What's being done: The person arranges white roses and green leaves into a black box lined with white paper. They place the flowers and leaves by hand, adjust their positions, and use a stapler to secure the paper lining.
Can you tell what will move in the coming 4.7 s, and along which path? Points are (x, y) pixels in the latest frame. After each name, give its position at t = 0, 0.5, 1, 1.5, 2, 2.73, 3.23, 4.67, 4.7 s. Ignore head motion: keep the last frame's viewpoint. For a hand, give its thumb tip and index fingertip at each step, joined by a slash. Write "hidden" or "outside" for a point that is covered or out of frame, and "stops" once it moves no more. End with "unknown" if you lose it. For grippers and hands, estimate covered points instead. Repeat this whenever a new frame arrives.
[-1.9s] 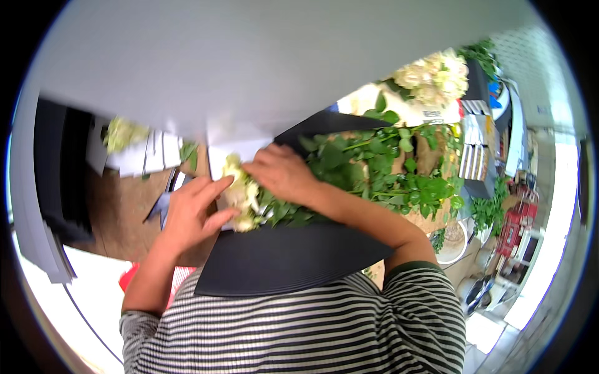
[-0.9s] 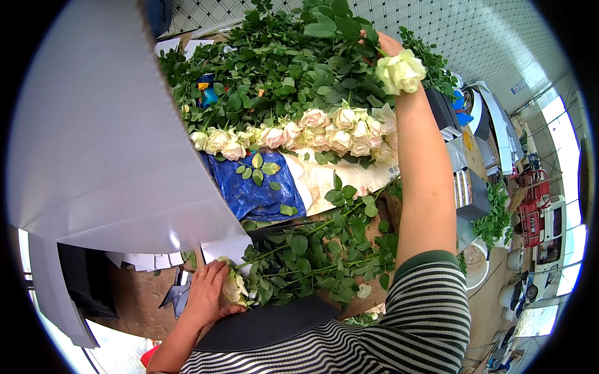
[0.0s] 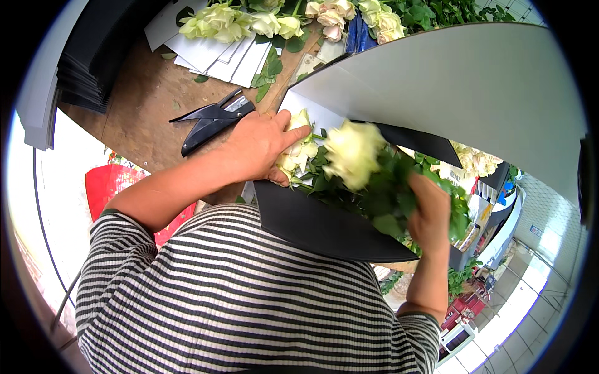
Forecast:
long white cardboard strip: (431, 84) (431, 84) (431, 84) (431, 84) (411, 101) (358, 274) (341, 272) (353, 269) (359, 269)
cream rose with leafy stem: (354, 152) (315, 116) (310, 110) (310, 111) (313, 109) hidden hidden hidden hidden
cream rose with leafy stem: hidden hidden hidden hidden hidden hidden (477, 125) (568, 211) (521, 165)
left hand: (280, 183)/(302, 133) (282, 184)/(303, 135) (282, 174)/(292, 141) (283, 173)/(296, 143) (288, 178)/(294, 144) (294, 189)/(311, 170) (283, 186)/(300, 170) (297, 171)/(317, 157) (302, 166)/(320, 151)
right hand: (412, 196)/(403, 169) (359, 142)/(349, 125) (359, 143)/(354, 122) (330, 120)/(329, 104) (460, 164)/(480, 142) (327, 213)/(309, 196) (496, 118)/(495, 105) (508, 198)/(504, 178) (508, 198)/(504, 178)

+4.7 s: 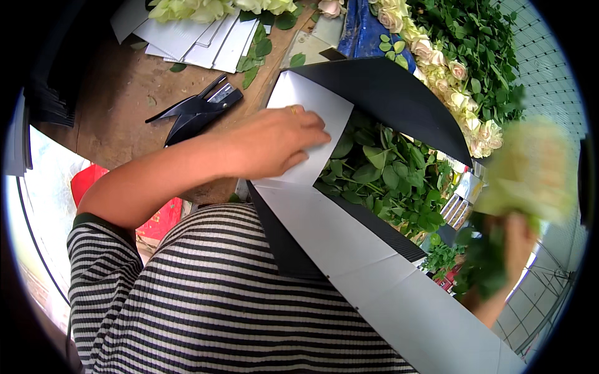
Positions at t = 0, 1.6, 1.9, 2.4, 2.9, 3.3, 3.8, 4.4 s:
long white cardboard strip: (365, 271) (356, 295) (360, 272) stops
cream rose with leafy stem: (529, 173) (281, 179) (296, 177) (288, 181) (289, 186) (287, 183) (296, 180) hidden
blush white rose with leafy stem: hidden hidden (351, 163) (300, 148) (294, 168) (291, 167) (296, 161) (301, 170)
cream rose with leafy stem: hidden hidden hidden hidden hidden (571, 148) (505, 137) (316, 139)
left hand: (298, 159)/(318, 142) (290, 190)/(291, 173) (286, 183)/(293, 168) (295, 173)/(309, 135) (283, 190)/(303, 151) (284, 190)/(305, 152) (284, 184)/(304, 150) (295, 186)/(325, 138)

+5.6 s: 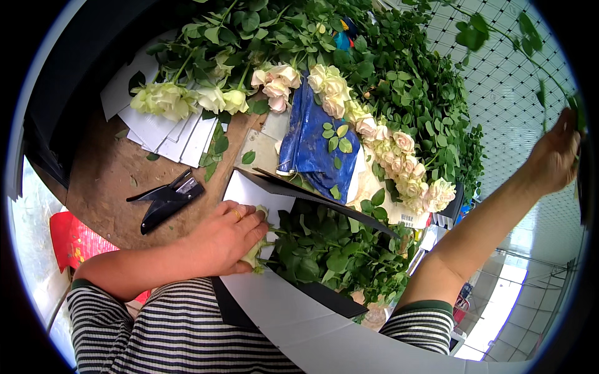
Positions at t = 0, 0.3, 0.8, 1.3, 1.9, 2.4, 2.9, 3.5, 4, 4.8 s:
greenish white rose with leafy stem: hidden (242, 103) (206, 135) stops
blush white rose with leafy stem: hidden hidden hidden (479, 113) (532, 142) hidden (539, 312) (261, 202) stops

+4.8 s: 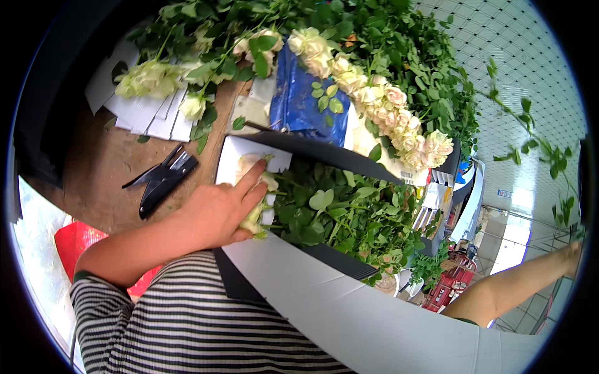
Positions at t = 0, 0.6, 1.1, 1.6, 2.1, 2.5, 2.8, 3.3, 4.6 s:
long white cardboard strip: (318, 304) (318, 304) (318, 304) (336, 301) (359, 181) (343, 168) (392, 198) (390, 198) (371, 119)
blush white rose with leafy stem: (251, 168) (256, 173) (266, 181) hidden hidden hidden hidden hidden hidden
pale pink rose with leafy stem: hidden (268, 147) (261, 147) (254, 152) hidden hidden hidden hidden hidden
pale pink rosebud with leafy stem: hidden hidden hidden hidden hidden hidden hidden (378, 76) (247, 219)
left hand: (243, 237)/(259, 186) (248, 231)/(263, 189) (249, 229)/(261, 191) (259, 223)/(267, 180) (271, 198)/(261, 168) (286, 223)/(295, 176) (281, 228)/(300, 178) (278, 227)/(299, 179) (284, 210)/(269, 201)

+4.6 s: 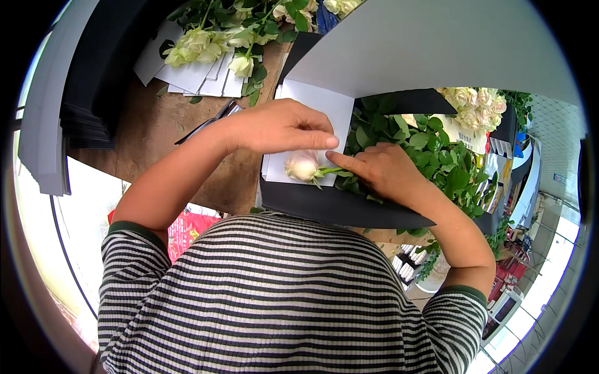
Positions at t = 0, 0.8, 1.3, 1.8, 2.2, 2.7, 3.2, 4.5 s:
pale pink rosebud with leafy stem: (301, 166) (288, 176) (291, 174) (301, 177) (304, 178) hidden hidden hidden
cream rose with leafy stem: hidden (386, 39) (448, 65) (578, 205) (313, 145) (315, 162) hidden (315, 173)
left hand: (336, 144)/(323, 145) (284, 188)/(295, 175) (286, 188)/(296, 173) (300, 186)/(302, 170) (290, 184)/(304, 172) (307, 173)/(323, 137) (308, 191)/(315, 169) (294, 184)/(309, 155)
right hand: (361, 171)/(331, 157) (418, 19)/(409, 13) unknown

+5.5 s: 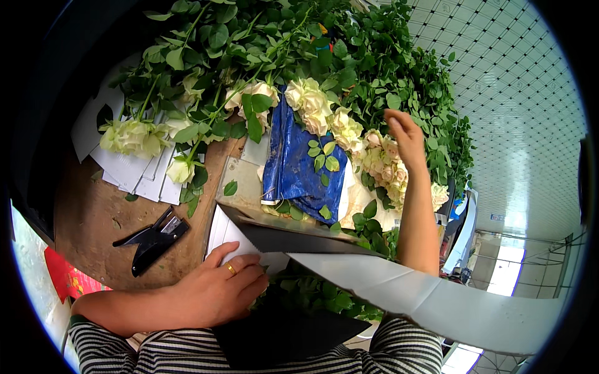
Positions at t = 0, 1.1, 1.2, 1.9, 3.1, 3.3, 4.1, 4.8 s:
pale pink rose with leafy stem: hidden (555, 286) (548, 305) (258, 246) (253, 249) (255, 247) (256, 252) hidden
cream rose with leafy stem: hidden hidden hidden hidden (556, 162) (574, 213) (273, 220) (257, 231)
left hand: (245, 306)/(262, 282) (245, 306)/(264, 272) (244, 305)/(262, 271) (244, 311)/(261, 274) (244, 312)/(257, 282) (245, 307)/(259, 277) (247, 306)/(261, 271) (249, 304)/(251, 272)
right hand: (395, 123)/(389, 114) (563, 260)/(569, 255) (556, 268)/(563, 261) (286, 253)/(274, 242) (545, 130)/(546, 125) (575, 201)/(577, 199) (296, 234)/(291, 224) (446, 262)/(456, 248)

